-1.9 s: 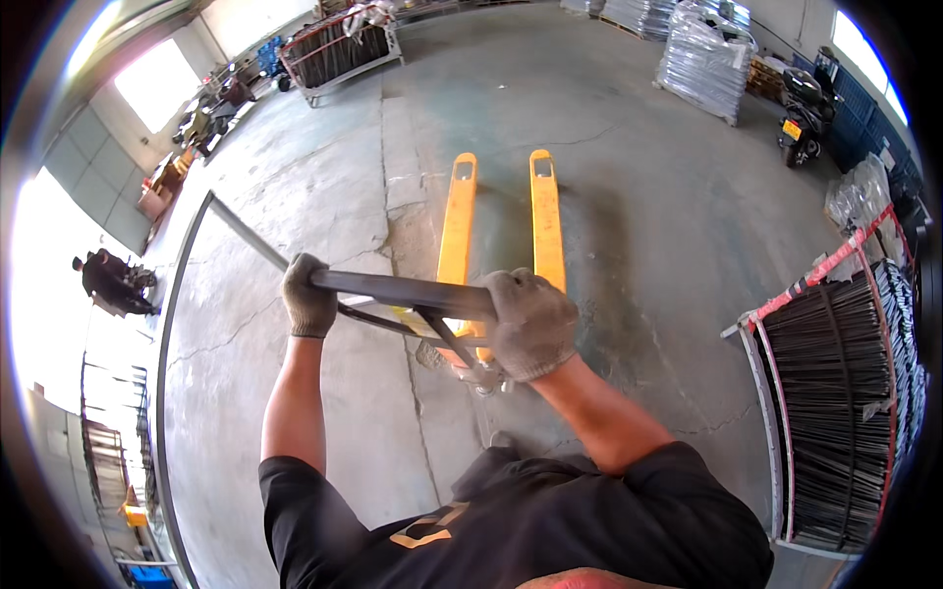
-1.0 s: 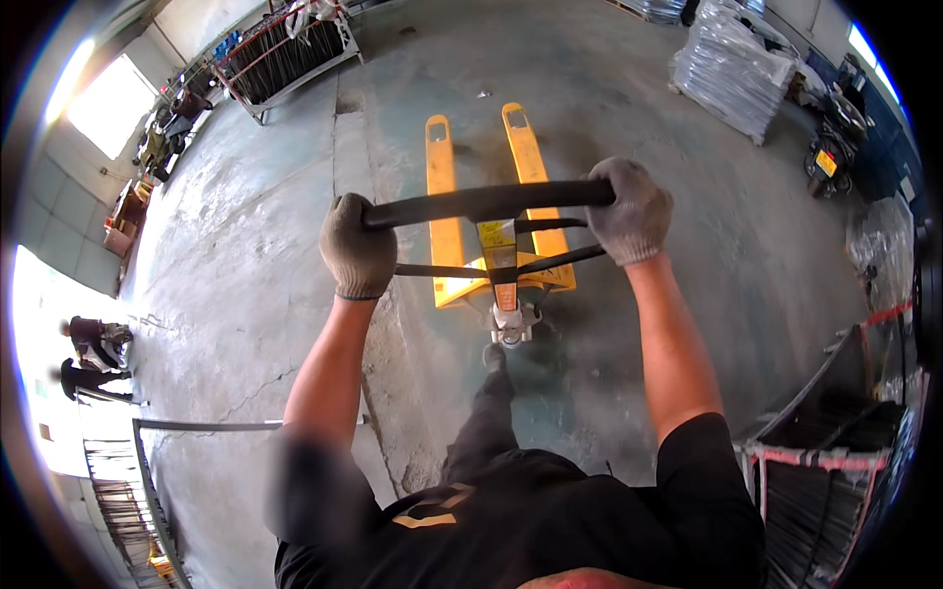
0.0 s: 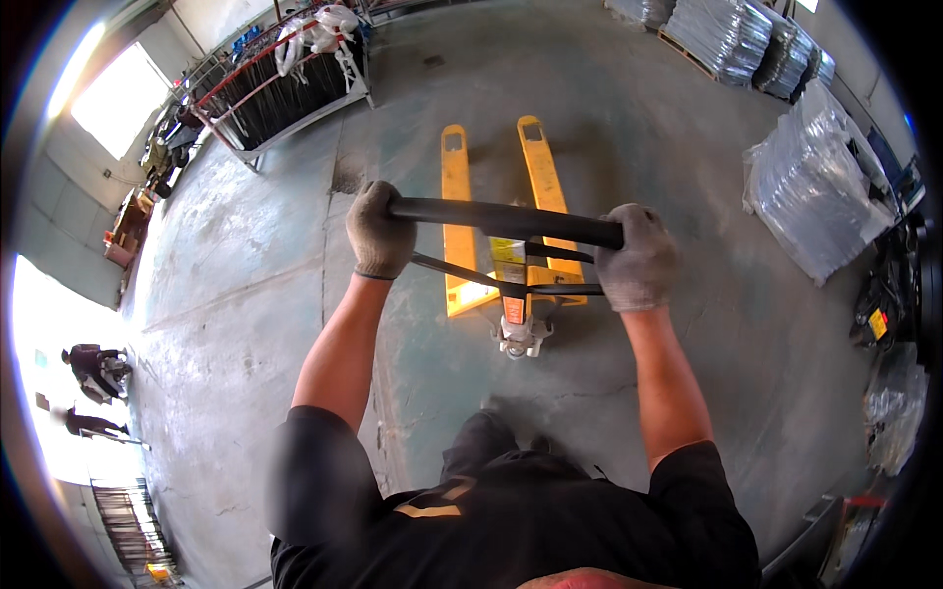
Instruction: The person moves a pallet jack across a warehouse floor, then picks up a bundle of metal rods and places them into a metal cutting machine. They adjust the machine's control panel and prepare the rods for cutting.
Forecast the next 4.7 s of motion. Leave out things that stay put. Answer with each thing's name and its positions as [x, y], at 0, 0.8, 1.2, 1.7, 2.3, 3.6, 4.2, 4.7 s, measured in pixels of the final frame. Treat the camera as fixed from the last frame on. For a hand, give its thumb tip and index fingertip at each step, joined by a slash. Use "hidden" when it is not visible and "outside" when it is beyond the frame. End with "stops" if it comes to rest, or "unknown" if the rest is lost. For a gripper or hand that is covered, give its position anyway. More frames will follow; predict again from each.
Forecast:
yellow pallet jack: [514, 274] [517, 26] outside outside outside outside outside outside
left hand: [396, 202]/[395, 204] [462, 12]/[462, 11] outside outside outside outside outside outside
right hand: [611, 223]/[616, 222] [559, 4]/[559, 2] outside outside outside outside outside outside

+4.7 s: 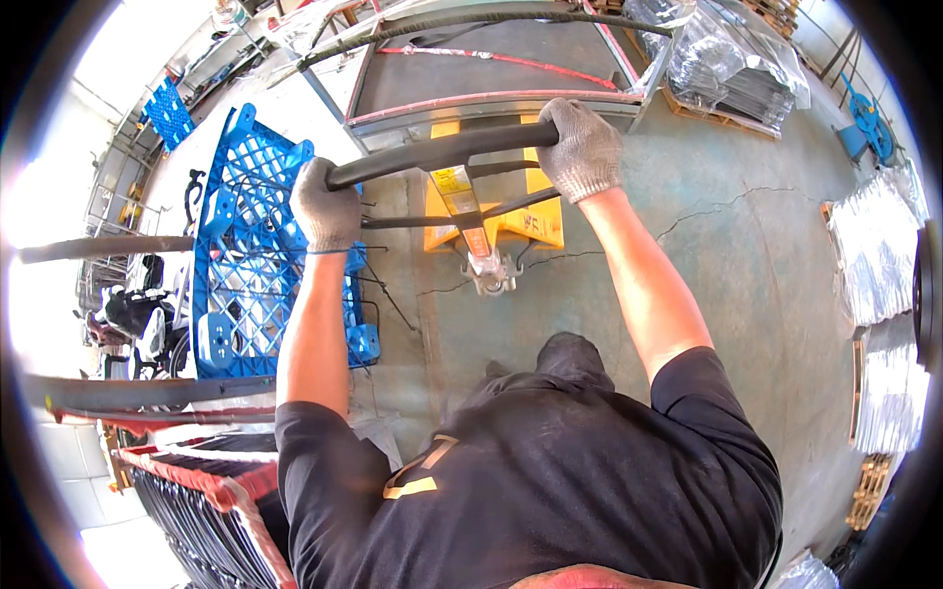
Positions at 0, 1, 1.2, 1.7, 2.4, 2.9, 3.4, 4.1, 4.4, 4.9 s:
yellow pallet jack: [491, 218] [466, 60] [456, 64] [457, 86] [466, 84] [434, 78] [393, 80] [424, 93] [416, 93] [416, 93]
empty red and gray metal rack with plastic-wrapped rail: [494, 62] [494, 62] [494, 62] [494, 62] [494, 62] [494, 62] [494, 62] [494, 62] [494, 62] [408, 36]
left hand: [337, 177]/[336, 176] [349, 129]/[346, 128] [342, 152]/[339, 148] [377, 253]/[380, 247] [391, 275]/[392, 275] [351, 160]/[352, 157] [325, 187]/[330, 184] [349, 208]/[353, 205] [352, 196]/[355, 193] [356, 191]/[364, 184]
right hand: [544, 129]/[548, 122] [486, 139]/[485, 124] [447, 166]/[460, 154] [464, 249]/[473, 231] [487, 270]/[492, 275] [453, 156]/[456, 158] [414, 179]/[419, 179] [444, 209]/[441, 204] [447, 192]/[452, 189] [454, 189]/[454, 182]

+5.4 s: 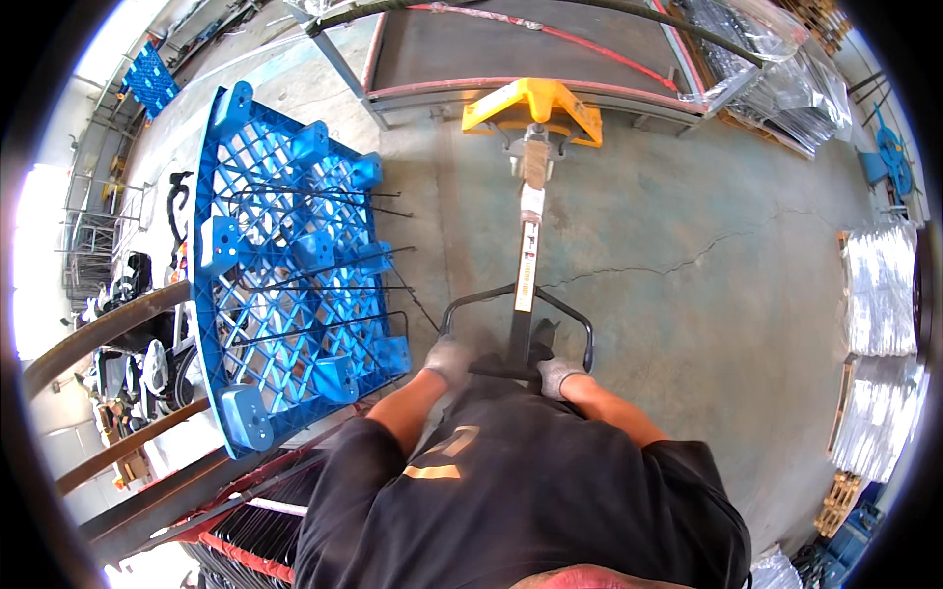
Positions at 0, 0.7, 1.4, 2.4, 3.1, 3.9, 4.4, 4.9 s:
yellow pallet jack: [535, 121] [526, 126] [531, 128] [548, 118] [528, 130] [517, 135] [525, 124] [515, 153]
empty red and gray metal rack with plastic-wrapped rail: [530, 37] [521, 49] [526, 45] [553, 46] [524, 62] [510, 58] [517, 52] [513, 71]
left hand: [462, 367]/[465, 361] [471, 358]/[473, 346] [449, 332]/[450, 329] [441, 385]/[445, 384] [439, 381]/[444, 381] [430, 388]/[433, 386] [417, 394]/[420, 392] [436, 395]/[439, 393]
right hand: [547, 381]/[548, 372] [558, 370]/[564, 361] [550, 290]/[560, 269] [521, 373]/[526, 365] [540, 278]/[546, 250] [579, 177]/[591, 157] [512, 392]/[521, 386] [563, 259]/[577, 233]

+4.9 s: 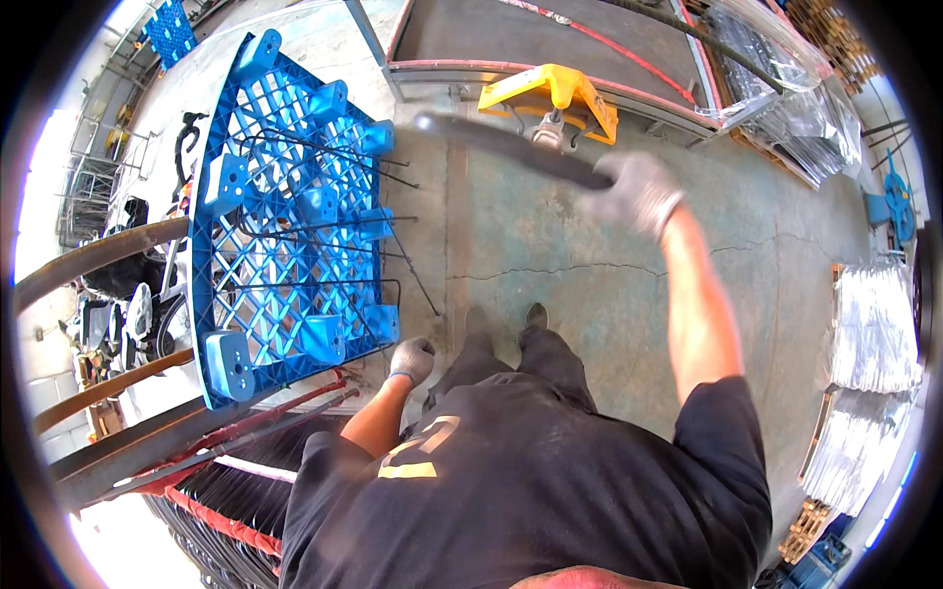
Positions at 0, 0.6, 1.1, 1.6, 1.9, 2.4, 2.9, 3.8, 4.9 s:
yellow pallet jack: [553, 103] [622, 128] [660, 187] [690, 198] [725, 215] [733, 280] [757, 351] [746, 464] [721, 551]
empty red and gray metal rack with plastic-wrapped rail: [563, 29] [650, 54] [702, 121] [738, 137] [769, 157] [780, 222] [804, 299] [790, 439] [744, 552]
left hand: [426, 353]/[430, 352] [503, 375]/[506, 370] [562, 443]/[563, 438] [644, 416]/[647, 405] [683, 364]/[686, 345] [705, 404]/[705, 400] [720, 451]/[720, 449] [711, 516]/[712, 514] [694, 570]/[698, 568]
right hand: [587, 208]/[601, 190] [665, 333]/[660, 324] [691, 324]/[689, 314] [710, 314]/[705, 305] [742, 325]/[734, 318] [755, 369]/[749, 362] [765, 414]/[759, 408] [751, 487]/[748, 481] [723, 544]/[722, 538]

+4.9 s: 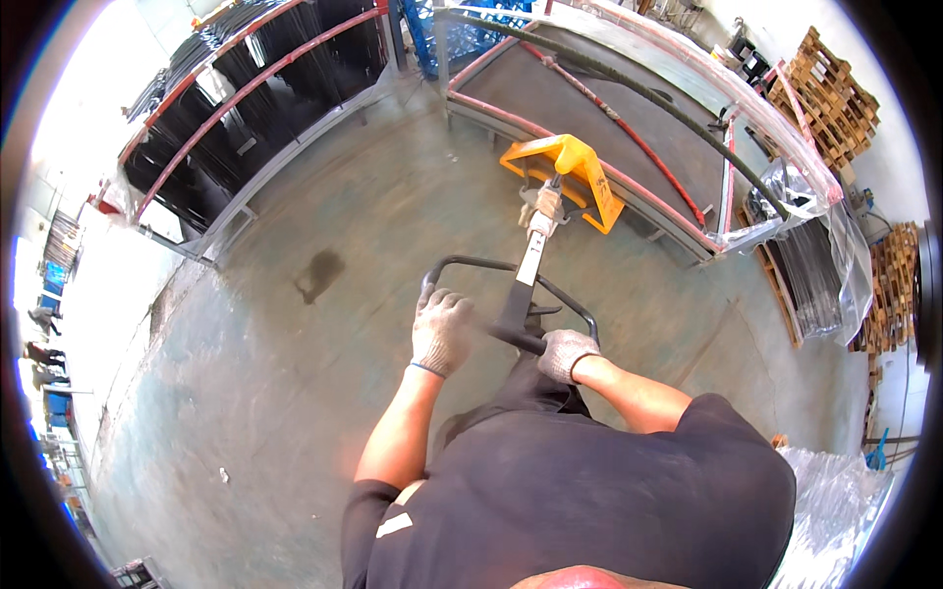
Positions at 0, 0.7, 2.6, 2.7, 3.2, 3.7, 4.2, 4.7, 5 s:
yellow pallet jack: [561, 174] [427, 302] [295, 266] [276, 274] [230, 288] [217, 306] [172, 322] [159, 331] [150, 344]
empty red and gray metal rack with plastic-wrapped rail: [611, 112] [466, 220] [282, 208] [258, 212] [209, 240] [202, 279] [163, 320] [152, 330] [143, 340]
left hand: [456, 321]/[469, 309] [330, 477]/[332, 469] [232, 389]/[234, 387] [214, 385]/[216, 383] [200, 387]/[203, 385] [179, 404]/[181, 402] [156, 390]/[157, 388] [138, 351]/[139, 348] [139, 350]/[138, 344]
right hand: [544, 357]/[546, 355] [366, 455]/[384, 441] [279, 299]/[284, 302] [265, 303]/[272, 307] [230, 304]/[232, 307] [211, 312]/[218, 314] [168, 335]/[174, 335] [156, 363]/[161, 362] [148, 367]/[153, 365]

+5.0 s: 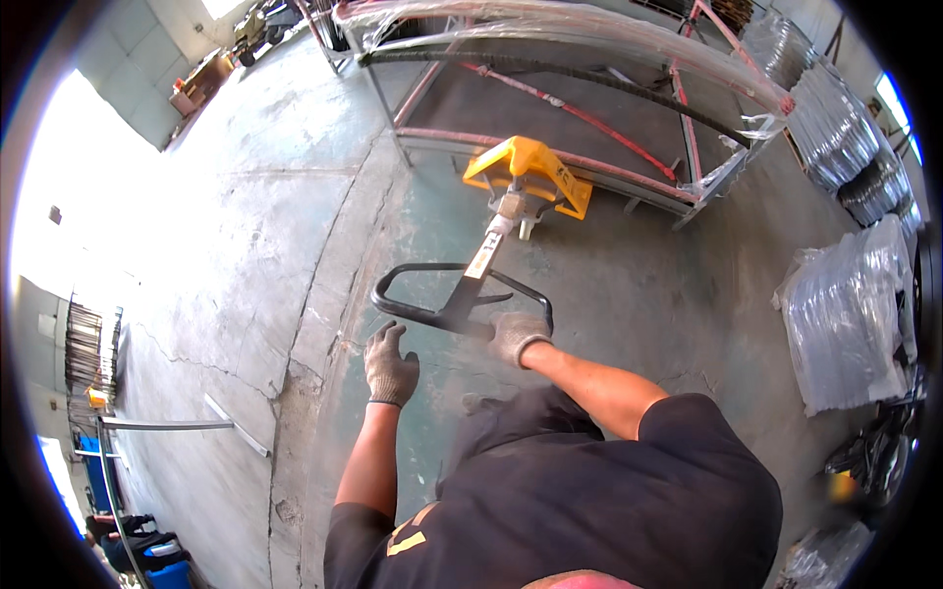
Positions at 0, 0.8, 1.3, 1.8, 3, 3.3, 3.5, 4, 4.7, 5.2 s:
yellow pallet jack: [523, 177] [469, 360] [475, 464] [451, 518] [363, 406] [258, 301] [253, 255] [327, 153] outside outside
empty red and gray metal rack with plastic-wrapped rail: [557, 100] [510, 265] [520, 361] [482, 415] [415, 262] [287, 172] [283, 119] [365, 58] outside outside
left hand: [406, 353]/[399, 329] [332, 387]/[329, 390] [319, 389]/[320, 389] [311, 478]/[295, 490] [295, 233]/[278, 244] [276, 149]/[263, 154] [299, 107]/[283, 111] [392, 45]/[379, 46] outside outside
right hand: [489, 341]/[494, 330] [490, 440]/[498, 433] [560, 449]/[581, 456] [533, 582]/[556, 587] [318, 496]/[338, 505] [237, 381]/[235, 390] [238, 368]/[236, 382] [299, 213]/[301, 209] [417, 21]/[428, 17] [685, 19]/[693, 19]

